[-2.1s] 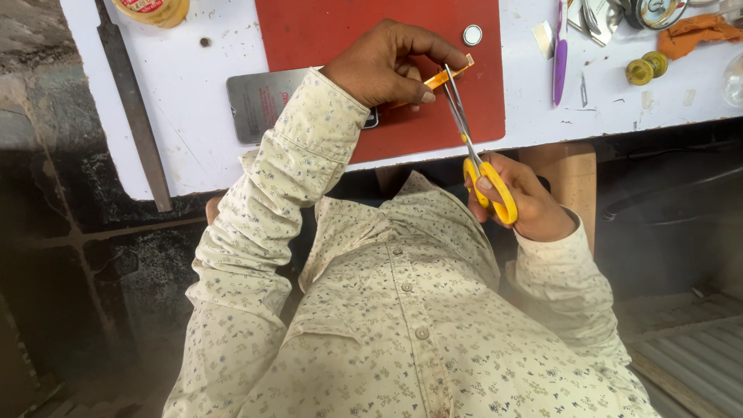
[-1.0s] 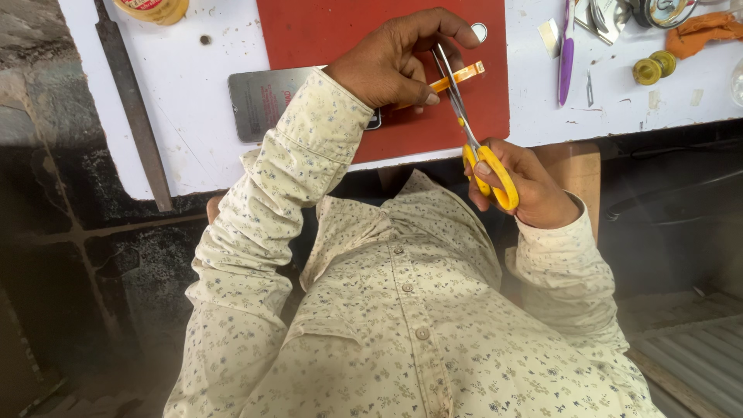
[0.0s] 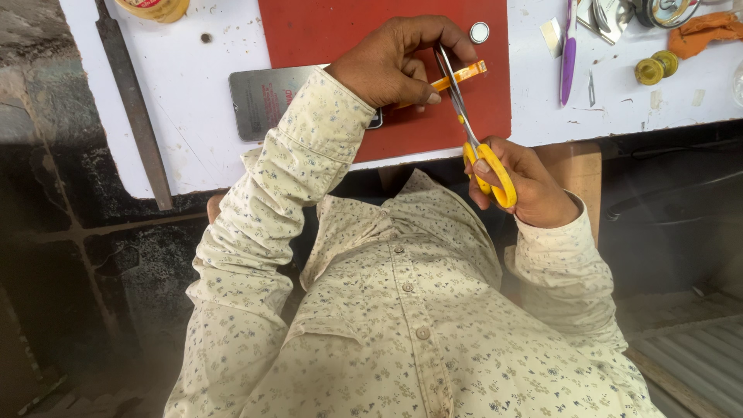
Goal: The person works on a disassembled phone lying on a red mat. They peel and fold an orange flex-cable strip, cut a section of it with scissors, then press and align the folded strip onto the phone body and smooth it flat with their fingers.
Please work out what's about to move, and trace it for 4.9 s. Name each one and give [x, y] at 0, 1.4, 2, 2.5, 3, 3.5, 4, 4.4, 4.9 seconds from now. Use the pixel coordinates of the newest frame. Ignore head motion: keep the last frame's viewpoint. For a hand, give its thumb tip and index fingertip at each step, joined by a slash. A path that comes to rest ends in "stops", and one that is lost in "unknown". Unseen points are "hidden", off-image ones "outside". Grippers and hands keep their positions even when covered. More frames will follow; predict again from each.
yellow-handled scissors: [474, 142] [475, 143] [477, 145] [491, 143] [480, 149] [477, 149] [457, 146] stops
left hand: [434, 99]/[464, 57] [435, 101]/[470, 68] [434, 100]/[471, 60] [438, 94]/[468, 34] [432, 94]/[448, 47] [423, 99]/[420, 88] [431, 83]/[419, 92] stops
right hand: [479, 161]/[480, 175] [476, 164]/[494, 176] [483, 172]/[487, 179] [497, 169]/[488, 180] [484, 176]/[473, 184] [479, 175]/[468, 183] [458, 173]/[449, 180] [457, 172]/[450, 176] [454, 170]/[454, 176]

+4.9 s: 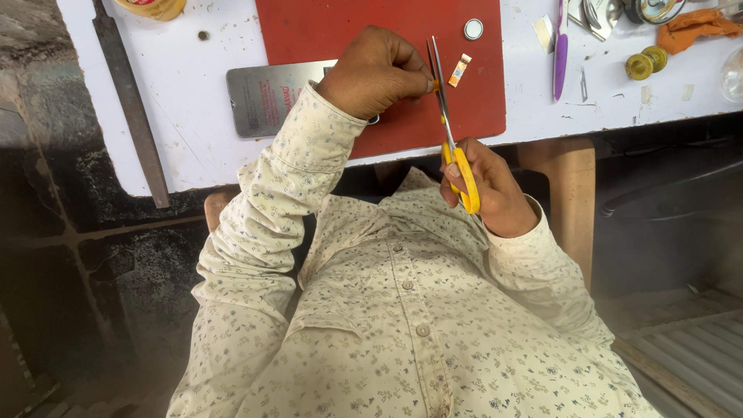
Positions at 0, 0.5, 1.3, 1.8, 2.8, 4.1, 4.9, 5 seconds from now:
yellow-handled scissors: [450, 139] [451, 139] [451, 141] [450, 141] [624, 56] [620, 48] stops
left hand: [422, 84]/[417, 91] [424, 83]/[419, 93] [425, 82]/[419, 92] [425, 83]/[418, 93] [424, 88]/[431, 70] [414, 103]/[426, 58] stops
right hand: [449, 168]/[450, 174] [451, 167]/[453, 175] [450, 166]/[458, 175] [449, 169]/[459, 177] [606, 98]/[631, 100] [471, 99]/[458, 83] [449, 80]/[457, 77] [447, 78]/[456, 78]

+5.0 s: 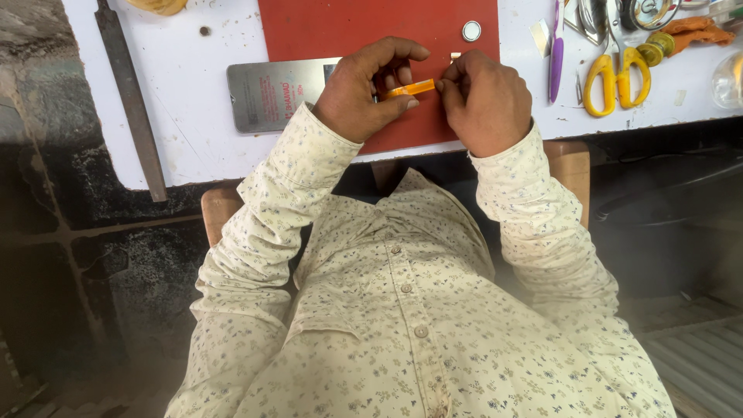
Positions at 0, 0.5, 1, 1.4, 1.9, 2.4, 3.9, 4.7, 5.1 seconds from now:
short orange flex-cable connector piece: [455, 56] [455, 56] [455, 56] [455, 67] [457, 82] [477, 79] [467, 81] [430, 77] [428, 71]
left hand: [412, 107]/[423, 60] [414, 108]/[424, 61] [412, 106]/[422, 59] [414, 108]/[421, 61] [412, 109]/[420, 61] [411, 107]/[419, 62] [411, 106]/[422, 68] [420, 149]/[417, 94] [436, 161]/[416, 86]
right hand: [445, 81]/[454, 81] [515, 165]/[516, 155] [488, 92]/[494, 81] [453, 82]/[457, 51] [458, 73]/[469, 58] [492, 78]/[497, 72] [482, 85]/[484, 78] [460, 96]/[461, 82] [426, 80]/[442, 71]

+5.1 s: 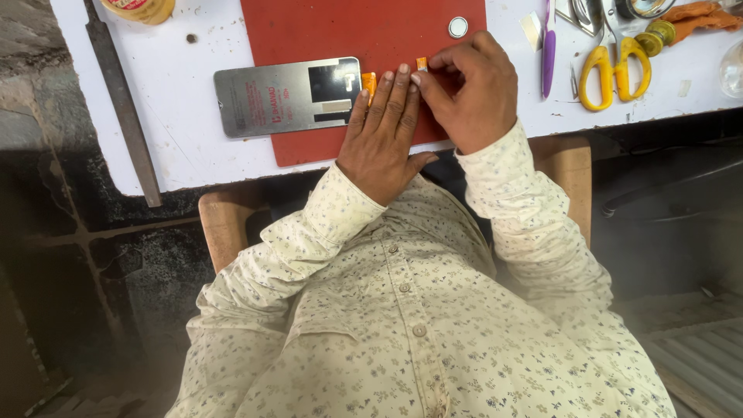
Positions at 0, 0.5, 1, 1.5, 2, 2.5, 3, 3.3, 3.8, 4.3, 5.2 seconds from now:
phone display panel with orange flex cable: [288, 96] [288, 96] [290, 96] [289, 101] [288, 103] [287, 103] [283, 108] [283, 112] [280, 120] stops
short orange flex-cable connector piece: [423, 67] [424, 63] [426, 64] [412, 72] [450, 86] [444, 85] [440, 92] [439, 97] [440, 103] stops
left hand: [435, 159]/[411, 83] [393, 118]/[399, 66] [365, 125]/[333, 70] [357, 127]/[336, 64] [424, 158]/[406, 88] [435, 154]/[424, 88] [433, 162]/[425, 95] [432, 166]/[424, 99] [430, 174]/[422, 108] stops
right hand: [421, 77]/[437, 67] [423, 71]/[440, 65] [420, 77]/[439, 66] [425, 75]/[435, 77] [465, 96]/[466, 89] [462, 88]/[459, 77] [459, 95]/[452, 83] [459, 96]/[452, 86] [457, 103]/[455, 92] [451, 107]/[452, 95] [450, 107]/[450, 97]

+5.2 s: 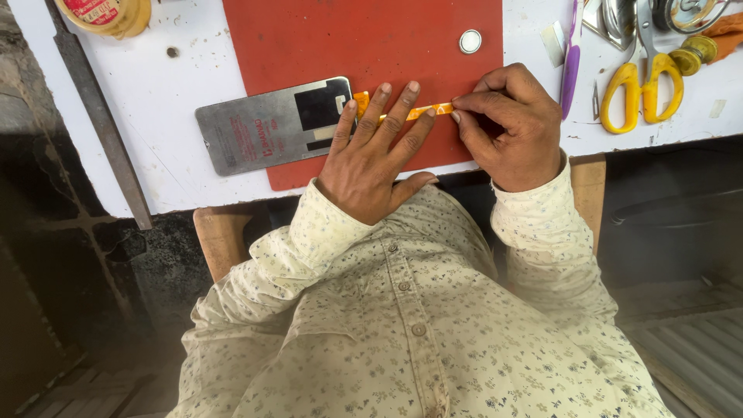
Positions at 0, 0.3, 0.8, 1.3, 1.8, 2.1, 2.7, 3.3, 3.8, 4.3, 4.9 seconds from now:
left hand: [436, 180]/[430, 112] [442, 179]/[435, 110] [445, 178]/[435, 111] [446, 179]/[435, 111] [446, 177]/[433, 112] [446, 177]/[434, 110] [446, 175]/[433, 106] [444, 175]/[415, 100] [442, 174]/[416, 110] stops
right hand: [458, 109]/[458, 99] [457, 108]/[457, 98] [480, 123]/[476, 107] [478, 132]/[467, 107] [477, 133]/[457, 106] [474, 135]/[454, 105] [472, 130]/[453, 103] [471, 130]/[453, 101] [472, 128]/[451, 103] [477, 128]/[455, 103] [454, 107]/[457, 91]

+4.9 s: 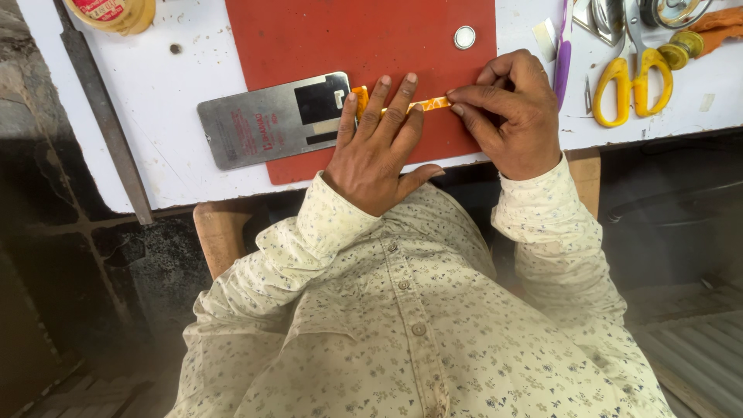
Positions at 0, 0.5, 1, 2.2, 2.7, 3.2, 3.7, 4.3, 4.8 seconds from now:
left hand: [442, 171]/[414, 111] [441, 172]/[413, 112] [441, 172]/[415, 111] [442, 173]/[414, 111] [442, 173]/[414, 111] [443, 175]/[426, 108] stops
right hand: [451, 107]/[453, 91] [453, 110]/[459, 93] [451, 110]/[457, 96] [452, 109]/[458, 94] [452, 110]/[459, 96] [453, 110]/[459, 95] [452, 110]/[459, 95] [462, 132]/[458, 111] [465, 141]/[455, 111]

